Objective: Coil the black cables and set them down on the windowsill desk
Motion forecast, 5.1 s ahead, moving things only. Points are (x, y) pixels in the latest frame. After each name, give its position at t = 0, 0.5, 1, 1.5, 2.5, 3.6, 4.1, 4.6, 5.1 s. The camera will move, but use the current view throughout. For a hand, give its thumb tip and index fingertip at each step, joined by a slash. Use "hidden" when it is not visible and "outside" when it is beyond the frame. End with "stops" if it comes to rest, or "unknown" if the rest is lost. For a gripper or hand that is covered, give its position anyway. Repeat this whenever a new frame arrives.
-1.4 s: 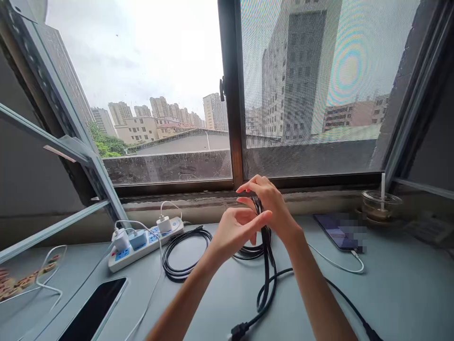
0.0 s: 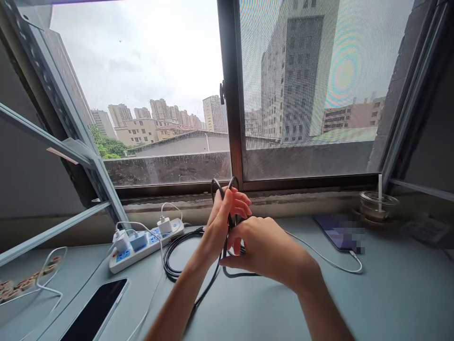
black HDMI cable: (227, 227) (229, 227) (236, 182) (244, 198) (221, 232) (256, 206) (258, 193) (265, 184) (264, 179)
left hand: (233, 187)/(239, 195) (230, 189)/(240, 196) (182, 178)/(204, 197) (186, 186)/(193, 199) (226, 191)/(233, 195) (235, 205)/(235, 221) (271, 222)/(291, 279) (287, 234)/(303, 286) (244, 198)/(250, 202)
right hand: (224, 262)/(231, 263) (237, 194)/(233, 206) (295, 178)/(280, 169) (332, 166)/(318, 184) (215, 233)/(215, 231) (272, 180)/(267, 166) (291, 177)/(282, 167) (307, 179)/(308, 168) (289, 175)/(292, 172)

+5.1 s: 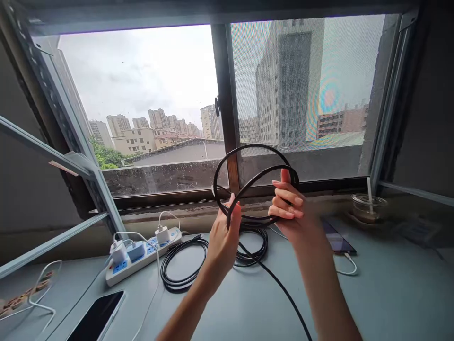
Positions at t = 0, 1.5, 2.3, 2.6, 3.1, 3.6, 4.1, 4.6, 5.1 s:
black HDMI cable: (256, 187) (253, 203) (234, 221) (244, 229) (237, 210) (229, 196) (225, 207) (230, 216) (229, 208)
left hand: (238, 204)/(245, 208) (229, 207)/(231, 210) (222, 205)/(209, 227) (229, 210)/(224, 227) unknown
right hand: (276, 182)/(279, 180) (270, 185)/(278, 206) (238, 215)/(235, 186) (236, 212)/(227, 204) (228, 209)/(217, 201) (238, 184)/(236, 176) (236, 194)/(248, 174) (235, 195)/(230, 204) (239, 207)/(241, 205)

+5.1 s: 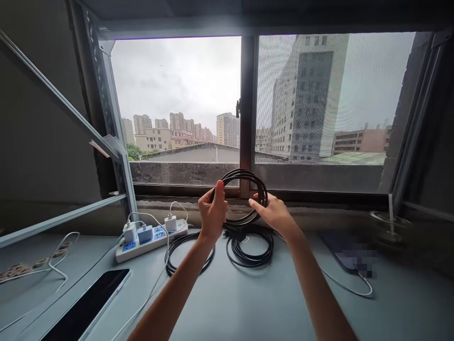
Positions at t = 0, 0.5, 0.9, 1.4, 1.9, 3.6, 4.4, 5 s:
black HDMI cable: (240, 198) (233, 190) (245, 212) (249, 232) (253, 244) stops
left hand: (223, 182)/(220, 206) (209, 181)/(213, 208) (238, 188)/(226, 207) (247, 208)/(239, 214) (240, 236)/(239, 229) (242, 234)/(231, 245) (239, 232)/(236, 233) (244, 234)/(238, 230)
right hand: (250, 200)/(251, 199) (249, 186)/(249, 203) (247, 196)/(248, 185) (251, 208)/(252, 210) (254, 226)/(254, 224) unknown

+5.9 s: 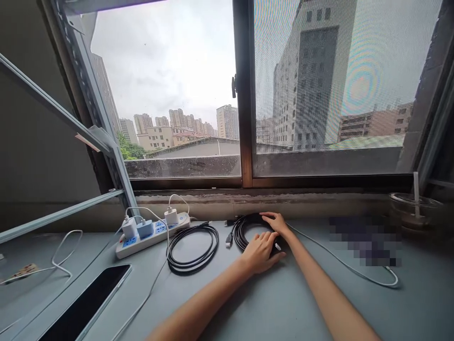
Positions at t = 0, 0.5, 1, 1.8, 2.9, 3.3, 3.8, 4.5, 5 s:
black HDMI cable: (193, 248) (193, 248) (193, 248) (193, 248) (193, 248) (193, 248) (191, 253) (223, 188) (234, 185)
left hand: (286, 255)/(280, 237) (284, 256)/(280, 236) (252, 248)/(255, 243) (250, 258)/(255, 268) (235, 250)/(235, 261) (213, 250)/(207, 252) (212, 244)/(214, 255) (239, 150)/(239, 158) (235, 147)/(240, 162)
right hand: (260, 212)/(260, 210) (273, 209)/(273, 209) (284, 218)/(284, 220) (279, 232)/(276, 238) (266, 290)/(285, 291) (268, 312)/(281, 314) (267, 303)/(283, 310) (237, 178)/(238, 195) (248, 148)/(239, 174)

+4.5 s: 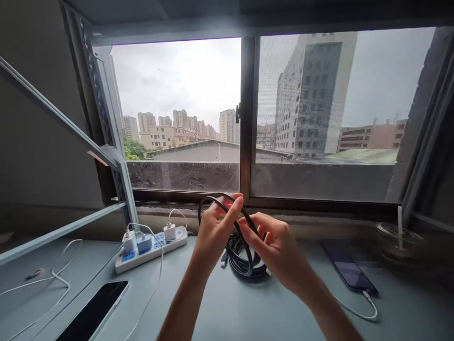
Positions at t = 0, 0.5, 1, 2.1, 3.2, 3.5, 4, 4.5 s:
black HDMI cable: (227, 225) (237, 220) (252, 217) (243, 217) (259, 225) (252, 201) (245, 214) (275, 205)
left hand: (243, 198)/(243, 198) (239, 189)/(242, 200) (209, 199)/(206, 196) (207, 198)/(206, 214) (212, 190)/(225, 192) (202, 184)/(204, 197) (240, 189)/(233, 217) (253, 200)/(239, 179)
right hand: (240, 225)/(240, 236) (251, 194)/(242, 214) (303, 179)/(294, 186) (285, 188)/(276, 207) (283, 194)/(281, 202) (294, 193)/(292, 185) (250, 210)/(256, 191) (278, 197)/(284, 181)

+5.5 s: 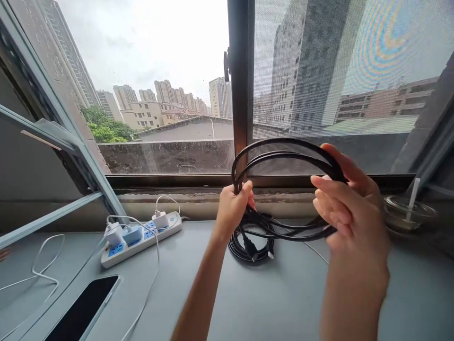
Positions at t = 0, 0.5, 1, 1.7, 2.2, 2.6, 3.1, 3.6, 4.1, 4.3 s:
black HDMI cable: (287, 189) (276, 189) (252, 172) (250, 192) (246, 196) (243, 195) (246, 197) (254, 208) (259, 228) (256, 245)
left hand: (254, 183)/(253, 203) (277, 197)/(287, 220) (226, 166)/(232, 171) (214, 164)/(226, 199) (228, 178)/(231, 164) (230, 178)/(237, 183) (232, 177)/(235, 192) (234, 177)/(224, 194) (248, 201)/(243, 201) (244, 222)/(243, 213)
right hand: (311, 177)/(313, 150) (299, 191)/(311, 169) (275, 165)/(276, 158) (262, 173)/(260, 161) (264, 172)/(272, 154) (261, 172)/(259, 152) (261, 170)/(263, 175) (283, 167)/(261, 180) (256, 200)/(258, 195) (261, 225)/(262, 214)

